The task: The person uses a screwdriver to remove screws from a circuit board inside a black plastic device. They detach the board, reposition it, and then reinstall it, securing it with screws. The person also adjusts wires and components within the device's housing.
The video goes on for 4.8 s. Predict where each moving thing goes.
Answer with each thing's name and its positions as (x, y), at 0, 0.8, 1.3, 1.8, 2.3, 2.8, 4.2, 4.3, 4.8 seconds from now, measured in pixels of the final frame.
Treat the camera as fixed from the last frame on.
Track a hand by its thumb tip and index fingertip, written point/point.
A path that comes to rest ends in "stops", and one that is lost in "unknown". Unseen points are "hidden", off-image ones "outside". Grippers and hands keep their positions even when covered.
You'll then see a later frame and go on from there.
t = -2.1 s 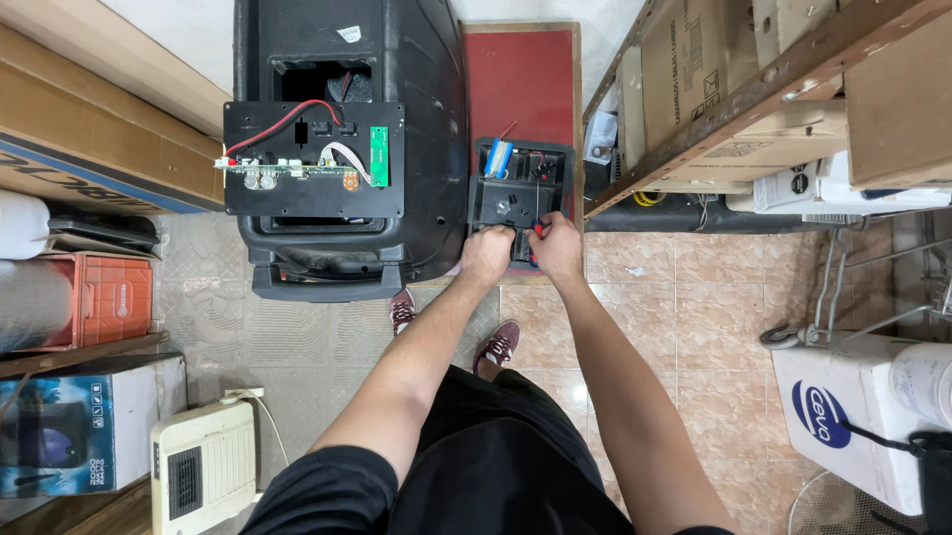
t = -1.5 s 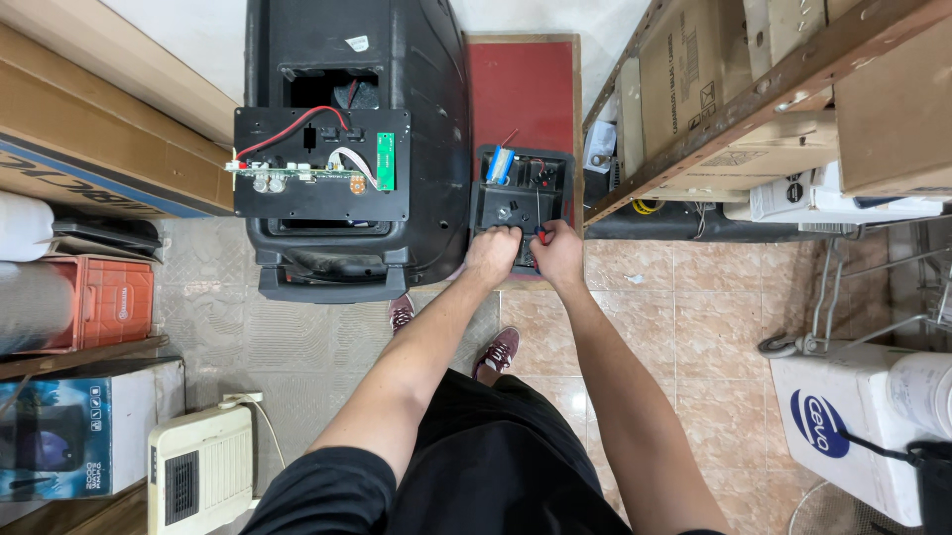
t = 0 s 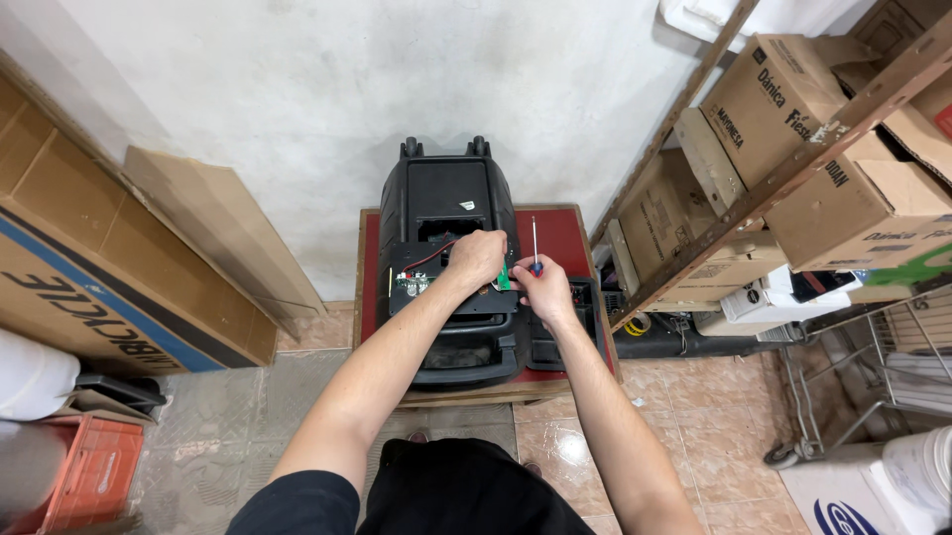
red and blue screwdriver: (537, 265) (538, 264) (535, 268) (533, 264) (530, 265) (530, 265) (542, 245) (539, 239) (532, 243)
small green circuit board: (503, 278) (510, 281) (508, 290) (501, 289) (496, 290) (499, 290) (504, 260) (504, 249) (494, 251)
left hand: (500, 256)/(502, 256) (498, 259)/(503, 252) (501, 266)/(504, 261) (500, 267)/(503, 262) (498, 269)/(502, 262) (499, 269)/(503, 264) (509, 257)/(508, 237) (506, 250)/(505, 228) (501, 242)/(503, 226)
right hand: (515, 267)/(518, 262) (512, 262)/(516, 256) (509, 271)/(511, 261) (509, 271)/(511, 260) (508, 273)/(509, 262) (510, 273)/(510, 262) (514, 246)/(520, 240) stops

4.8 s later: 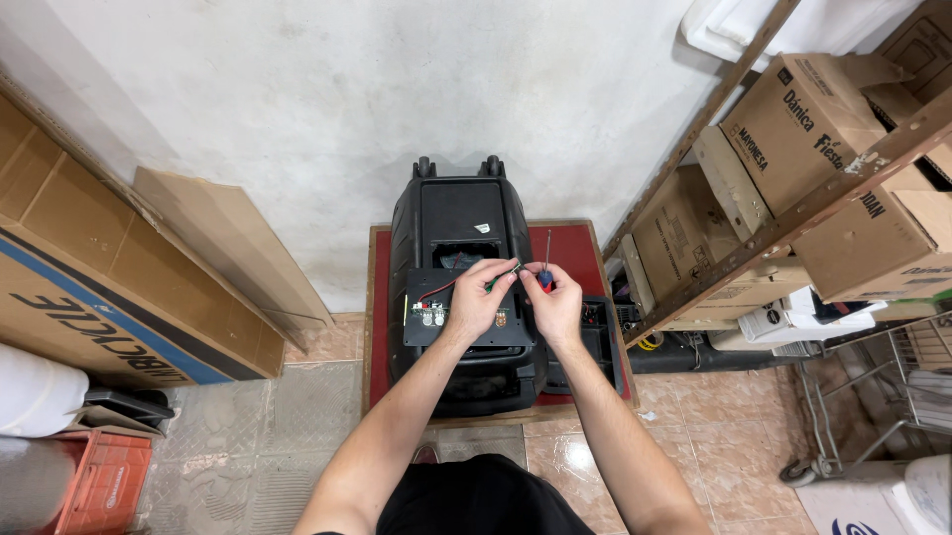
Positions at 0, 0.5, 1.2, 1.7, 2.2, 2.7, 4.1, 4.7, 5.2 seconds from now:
red and blue screwdriver: (546, 275) (540, 275) (538, 274) (545, 274) (558, 271) (550, 250) (537, 235) (522, 238) (515, 234)
small green circuit board: (504, 275) (501, 278) (500, 280) (502, 282) (504, 287) (513, 288) (517, 296) stops
left hand: (515, 274)/(517, 258) (509, 275)/(513, 261) (508, 277)/(514, 265) (509, 279)/(516, 267) (517, 283)/(521, 274) (524, 286)/(525, 275) (528, 301)/(517, 244) (525, 302)/(506, 236) (527, 285)/(514, 259)
right hand: (524, 273)/(529, 268) (520, 273)/(519, 271) (519, 275)/(516, 277) (522, 273)/(518, 278) (554, 254)/(546, 246) (564, 236)/(557, 220) (525, 253)/(530, 261) (511, 254)/(522, 266) (517, 259)/(516, 267)

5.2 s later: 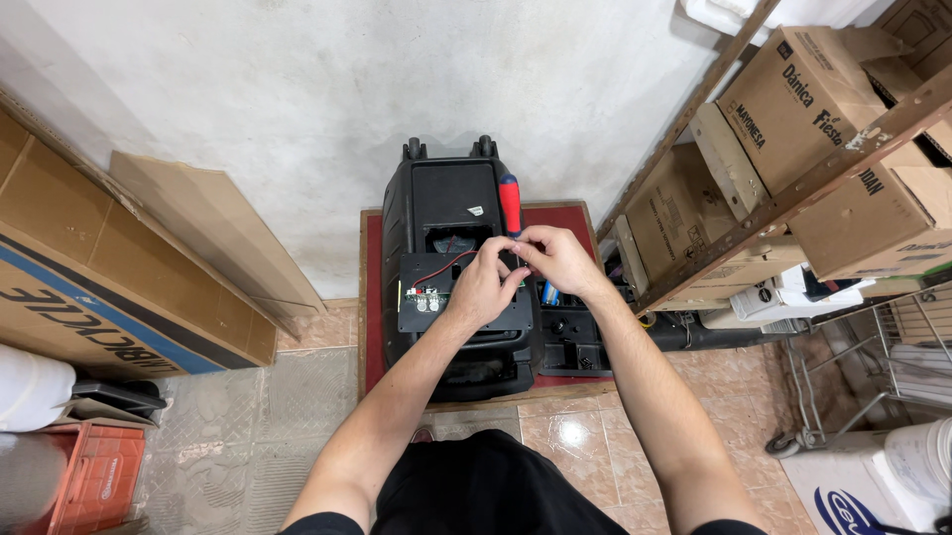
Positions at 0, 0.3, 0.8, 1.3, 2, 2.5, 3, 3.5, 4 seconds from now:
red and blue screwdriver: (512, 218) (511, 218) (520, 216) (497, 204) (470, 200) (463, 200) stops
small green circuit board: (513, 281) (514, 288) (511, 288) (506, 277) (501, 263) stops
left hand: (525, 271)/(511, 244) (543, 300)/(521, 227) (525, 294)/(528, 226) (512, 281)/(516, 211) (504, 268)/(485, 200) (501, 264)/(475, 202) stops

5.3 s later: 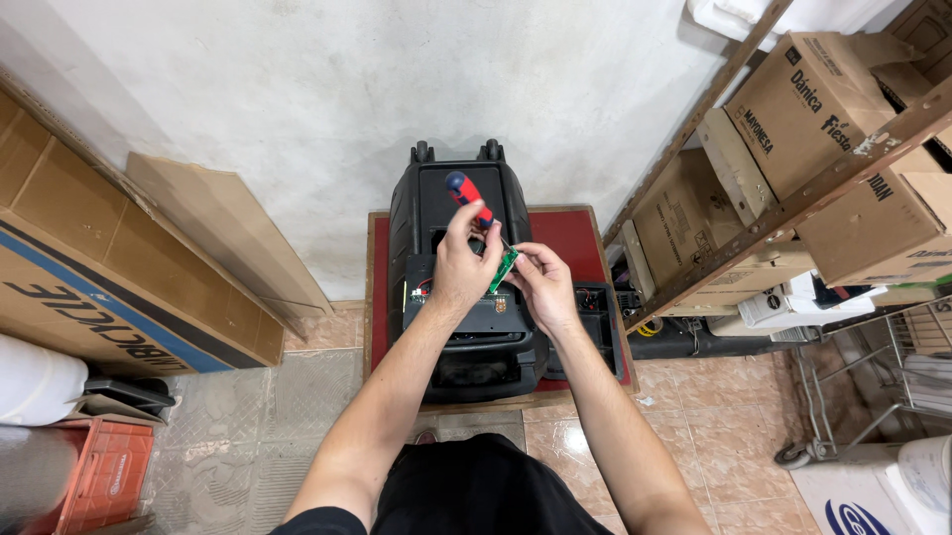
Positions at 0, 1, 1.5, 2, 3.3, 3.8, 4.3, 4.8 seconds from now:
red and blue screwdriver: (478, 208) (445, 221) (443, 227) (450, 255) (437, 270) stops
small green circuit board: (503, 270) (507, 271) (504, 271) (513, 274) (509, 287) stops
left hand: (495, 227)/(480, 202) (441, 226)/(394, 191) (442, 232)/(402, 197) (447, 267)/(434, 246) (436, 281)/(444, 270) stops
right hand: (518, 255)/(513, 244) (516, 254)/(520, 243) (514, 254)/(518, 244) (521, 258)/(526, 243) (513, 265)/(509, 265) (515, 263)/(513, 272) (514, 265)/(514, 256) (513, 263)/(511, 264)

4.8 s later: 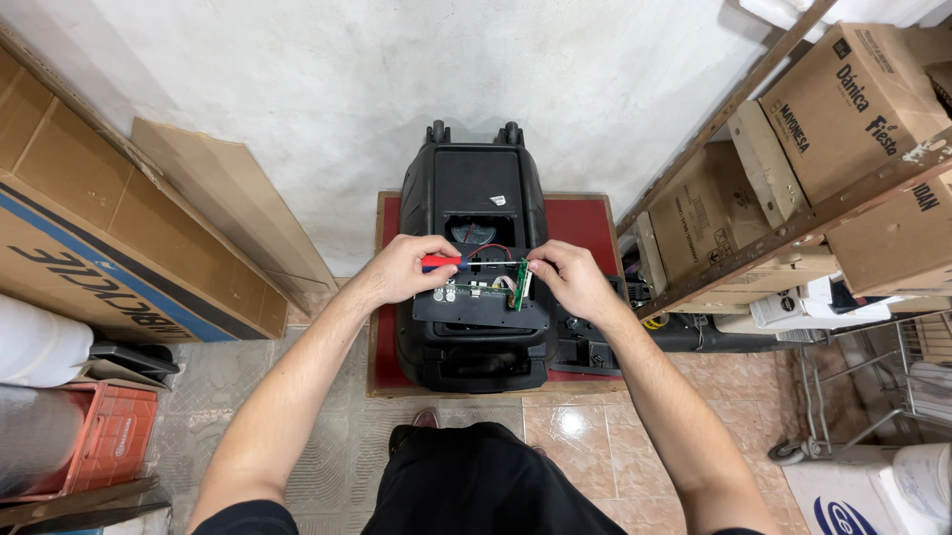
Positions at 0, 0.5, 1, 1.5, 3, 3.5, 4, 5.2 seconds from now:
red and blue screwdriver: (455, 262) (479, 252) (605, 272) (632, 326) hidden (626, 344) stops
small green circuit board: (521, 285) (537, 282) (532, 287) (528, 292) hidden (532, 265) (519, 247) (527, 271)
left hand: (452, 273)/(460, 261) (479, 266)/(479, 246) (585, 286)/(589, 265) (592, 321)/(592, 305) (575, 289)/(574, 279) (541, 284)/(541, 257) (526, 262)/(517, 245) (535, 287)/(529, 277)
right hand: (530, 258)/(527, 259) (551, 266)/(545, 261) (604, 281)/(595, 270) (626, 320)/(629, 315) (579, 350)/(569, 341) (584, 299)/(582, 289) (541, 298)/(533, 290) (535, 293)/(534, 279)

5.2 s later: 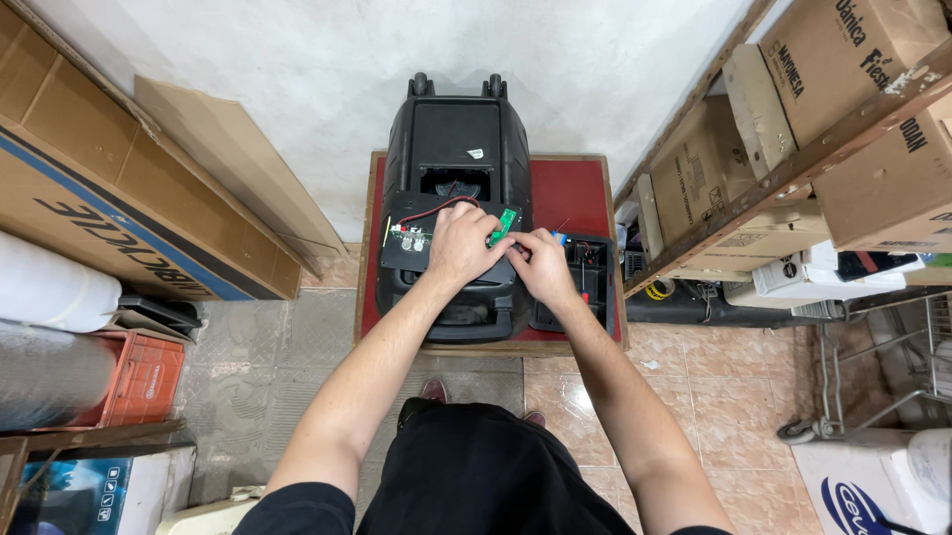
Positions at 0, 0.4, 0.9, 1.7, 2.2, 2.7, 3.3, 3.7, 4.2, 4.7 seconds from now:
small green circuit board: (501, 227) (502, 231) (498, 234) (482, 188) (461, 197) (447, 199) (434, 186) (423, 187) (414, 195) (411, 194)
black panel with electronics and wires: (448, 235) (448, 235) (448, 235) (483, 203) (462, 213) (452, 203) (439, 200) (436, 194) (426, 197) (420, 204)
left hand: (505, 241)/(498, 231) (495, 256)/(500, 239) (492, 260)/(501, 238) (477, 204)/(482, 190) (455, 211)/(458, 196) (447, 190)/(445, 176) (434, 205)/(432, 174) (423, 211)/(425, 187) (410, 212)/(412, 191) (401, 219)/(405, 192)
right hand: (508, 249)/(507, 235) (512, 244)/(507, 233) (510, 236)/(514, 229) (502, 185)/(499, 180) (475, 194)/(476, 189) (460, 185)/(463, 179) (456, 177)/(456, 171) (455, 177)/(455, 170) (446, 185)/(448, 176) (432, 181)/(434, 175)

